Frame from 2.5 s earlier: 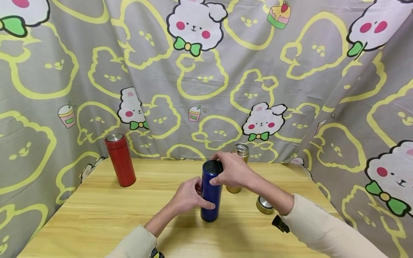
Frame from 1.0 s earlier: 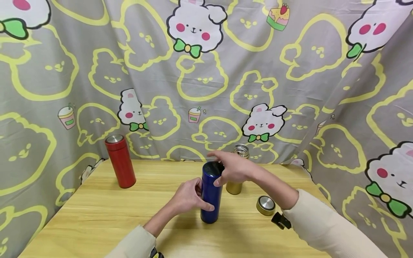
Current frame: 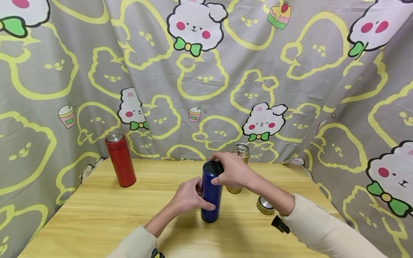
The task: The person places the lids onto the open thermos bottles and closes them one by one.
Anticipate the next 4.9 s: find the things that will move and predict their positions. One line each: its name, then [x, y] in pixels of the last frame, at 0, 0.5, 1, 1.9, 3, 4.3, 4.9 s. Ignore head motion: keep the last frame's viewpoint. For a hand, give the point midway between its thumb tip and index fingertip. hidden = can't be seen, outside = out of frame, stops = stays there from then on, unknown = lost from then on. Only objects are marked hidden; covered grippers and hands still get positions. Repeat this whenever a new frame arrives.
blue thermos bottle: [211, 201] [211, 201] [211, 201] [211, 202] [209, 202] [155, 165] [150, 166]
blue thermos lid with black top: [212, 171] [212, 170] [212, 170] [212, 171] [212, 171] [153, 140] [145, 142]
left hand: [210, 201] [209, 201] [209, 202] [211, 200] [213, 197] [154, 164] [148, 165]
right hand: [211, 173] [211, 172] [210, 173] [210, 173] [210, 171] [223, 184] [226, 190]

